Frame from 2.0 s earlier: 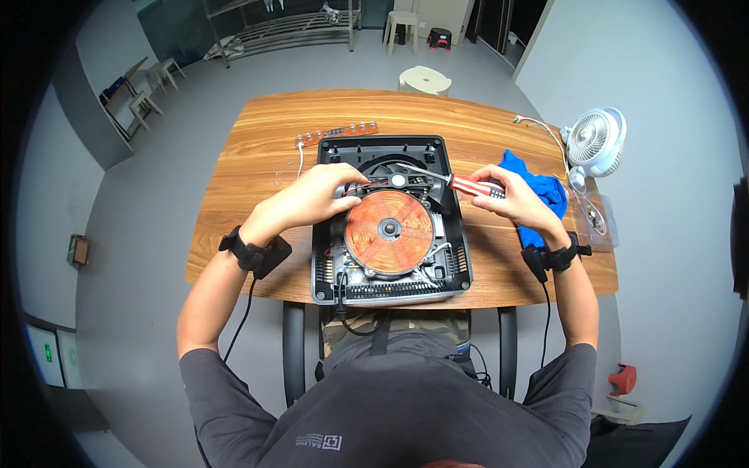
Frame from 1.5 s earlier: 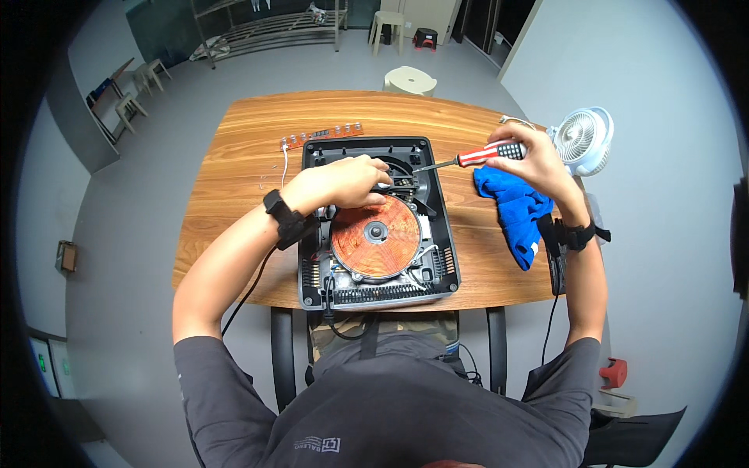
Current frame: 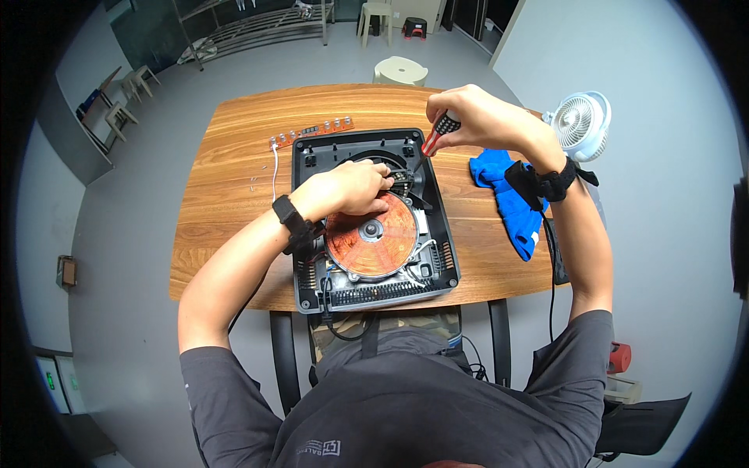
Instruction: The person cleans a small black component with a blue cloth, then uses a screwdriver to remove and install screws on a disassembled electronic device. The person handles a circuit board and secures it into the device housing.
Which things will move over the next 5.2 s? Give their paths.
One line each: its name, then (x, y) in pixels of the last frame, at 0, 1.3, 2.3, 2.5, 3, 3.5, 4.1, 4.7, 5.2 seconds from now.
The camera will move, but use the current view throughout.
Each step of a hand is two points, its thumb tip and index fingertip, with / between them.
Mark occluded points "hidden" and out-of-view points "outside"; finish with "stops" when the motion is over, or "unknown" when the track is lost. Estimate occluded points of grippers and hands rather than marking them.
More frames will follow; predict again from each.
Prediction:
red and white flag-pattern screwdriver: (432, 142) (428, 143) (387, 131) (379, 131) (383, 133) (435, 142) (432, 146) stops
small silver screw: (411, 177) hidden (346, 177) (343, 174) (345, 177) hidden hidden hidden hidden
left hand: (385, 210)/(388, 184) (323, 176)/(325, 158) (299, 175)/(308, 154) (300, 184)/(311, 161) (329, 184)/(336, 165) (330, 190)/(336, 174) (328, 197)/(336, 183) (324, 198)/(332, 185) (321, 197)/(327, 184)
right hand: (434, 149)/(441, 121) (435, 139)/(440, 115) (398, 121)/(409, 94) (386, 122)/(399, 95) (393, 126)/(404, 100) (437, 137)/(450, 115) (435, 145)/(443, 122) (434, 143)/(442, 120) (422, 136)/(437, 113)

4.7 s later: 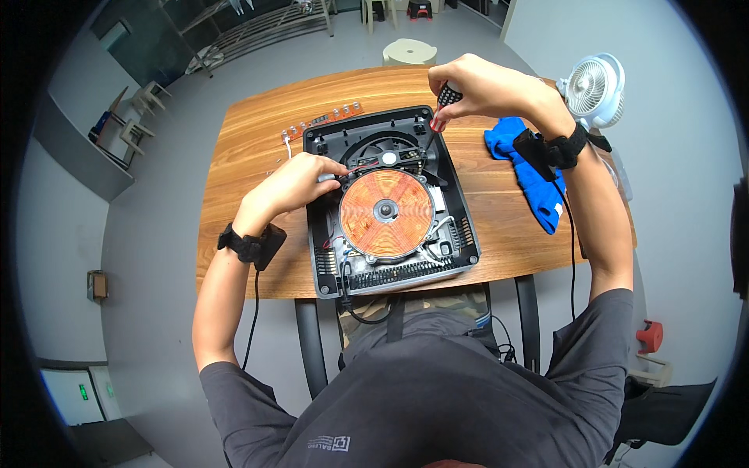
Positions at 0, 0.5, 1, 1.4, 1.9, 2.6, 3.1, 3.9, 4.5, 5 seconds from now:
left hand: (337, 184)/(344, 171) (334, 183)/(339, 170) (259, 165)/(261, 155) (272, 166)/(272, 157) (283, 160)/(285, 151) (270, 176)/(268, 169) (272, 189)/(273, 183) (280, 240)/(278, 225) (277, 230)/(280, 217) (276, 169)/(275, 162)
right hand: (440, 118)/(446, 93) (426, 112)/(439, 87) (421, 99)/(437, 86) (433, 95)/(436, 81) (426, 96)/(437, 84) (423, 94)/(445, 98) (422, 92)/(442, 93) (426, 99)/(434, 89) (421, 98)/(429, 89) (416, 100)/(438, 99)

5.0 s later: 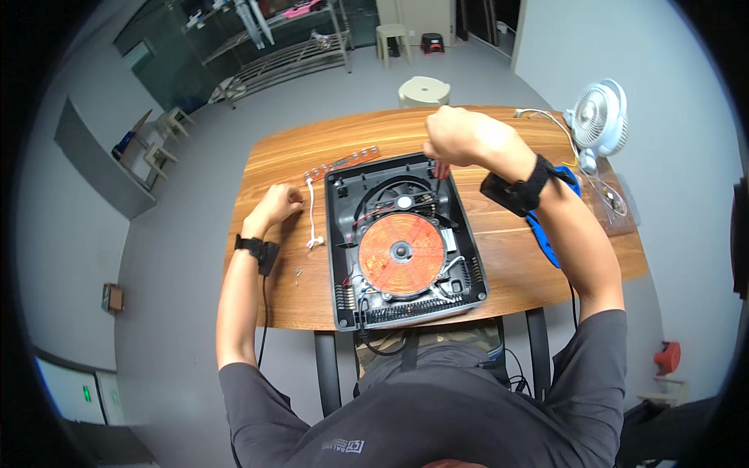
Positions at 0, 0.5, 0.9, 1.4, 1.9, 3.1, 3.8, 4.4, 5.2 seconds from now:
left hand: (300, 206)/(299, 199) (298, 206)/(298, 201) (294, 207)/(293, 201) (289, 206)/(288, 201) (287, 206)/(284, 204) (303, 204)/(305, 197) (301, 193)/(301, 191) (331, 196)/(335, 191) (345, 204)/(347, 198)

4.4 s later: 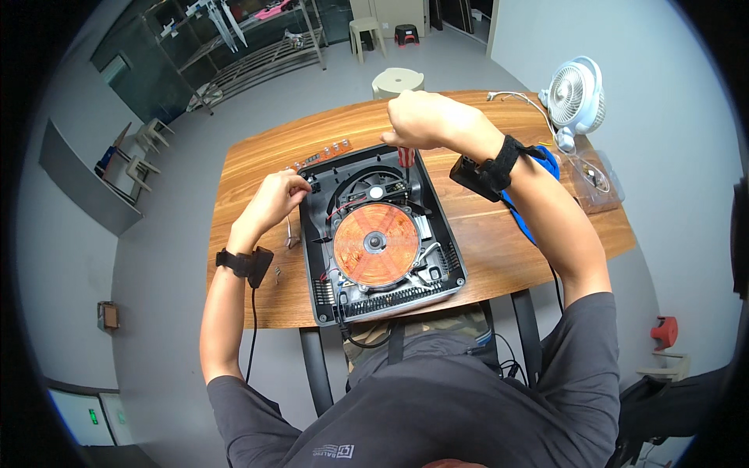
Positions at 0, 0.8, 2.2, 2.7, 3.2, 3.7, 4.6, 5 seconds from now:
red and white flag-pattern screwdriver: (406, 157) (409, 156) (369, 138) (373, 135) (377, 133) (381, 139) (352, 169) (349, 168)
left hand: (303, 193)/(307, 188) (317, 200)/(319, 194) (321, 173)/(323, 170) (318, 167)/(323, 165) (319, 166)/(324, 163) (332, 183)/(337, 167) (349, 215)/(351, 193) (350, 215)/(352, 193)
right hand: (387, 136)/(412, 131) (400, 143)/(404, 130) (384, 123)/(388, 121) (391, 116)/(394, 119) (397, 113)/(399, 115) (399, 117)/(402, 118) (354, 164)/(357, 139) (349, 163)/(352, 138)

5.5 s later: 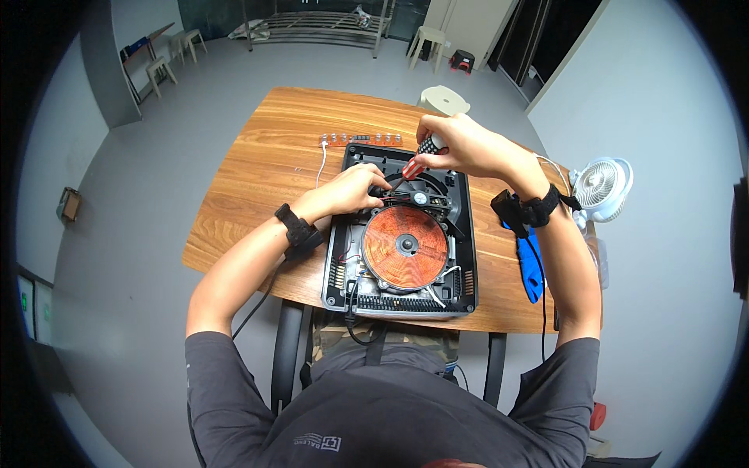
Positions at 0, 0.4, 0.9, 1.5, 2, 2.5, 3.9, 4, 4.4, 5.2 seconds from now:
red and white flag-pattern screwdriver: (413, 167) (406, 169) (407, 162) (400, 166) (400, 165) (399, 167) (394, 161) (395, 163) (396, 163) (389, 165)
left hand: (379, 207)/(388, 187) (379, 207)/(386, 186) (377, 208)/(383, 188) (373, 208)/(378, 188) (372, 207)/(377, 189) (372, 206)/(377, 188) (397, 164)/(392, 151) stops
right hand: (417, 162)/(425, 140) (402, 161)/(416, 141) (399, 139)/(418, 133) (391, 136)/(406, 124) (379, 139)/(401, 135) (390, 144)/(399, 139) (389, 142)/(398, 139) (385, 137)/(400, 136) (388, 151)/(391, 127) (387, 154)/(388, 131)

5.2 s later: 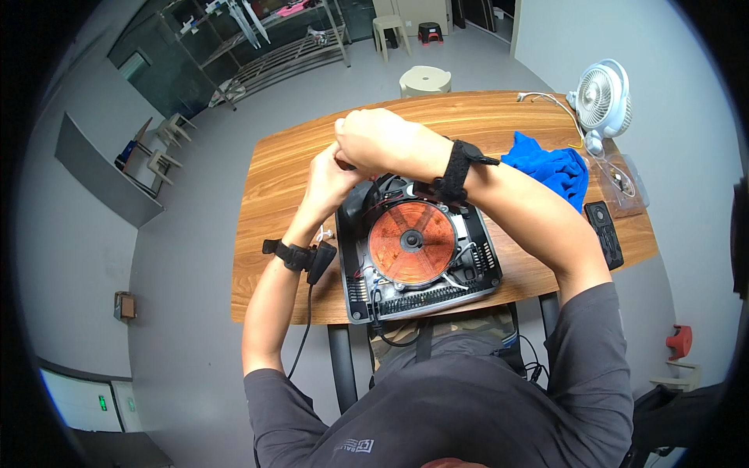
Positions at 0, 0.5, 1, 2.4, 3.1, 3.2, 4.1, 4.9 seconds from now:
red and white flag-pattern screwdriver: (367, 173) (373, 171) (375, 170) (373, 174) (359, 151) (352, 157) (493, 167) (512, 199)
left hand: (372, 168)/(367, 156) (377, 170)/(376, 160) (375, 172)/(373, 163) (372, 174)/(370, 153) (368, 169)/(364, 156) (361, 174)/(357, 158) (329, 178)/(328, 167) (329, 176)/(326, 158)
right hand: (359, 165)/(352, 143) (361, 158)/(372, 150) (359, 149)/(372, 143) (355, 164)/(368, 146) (342, 147)/(359, 128) (345, 155)/(362, 135) (492, 181)/(500, 170) (507, 209)/(518, 199)

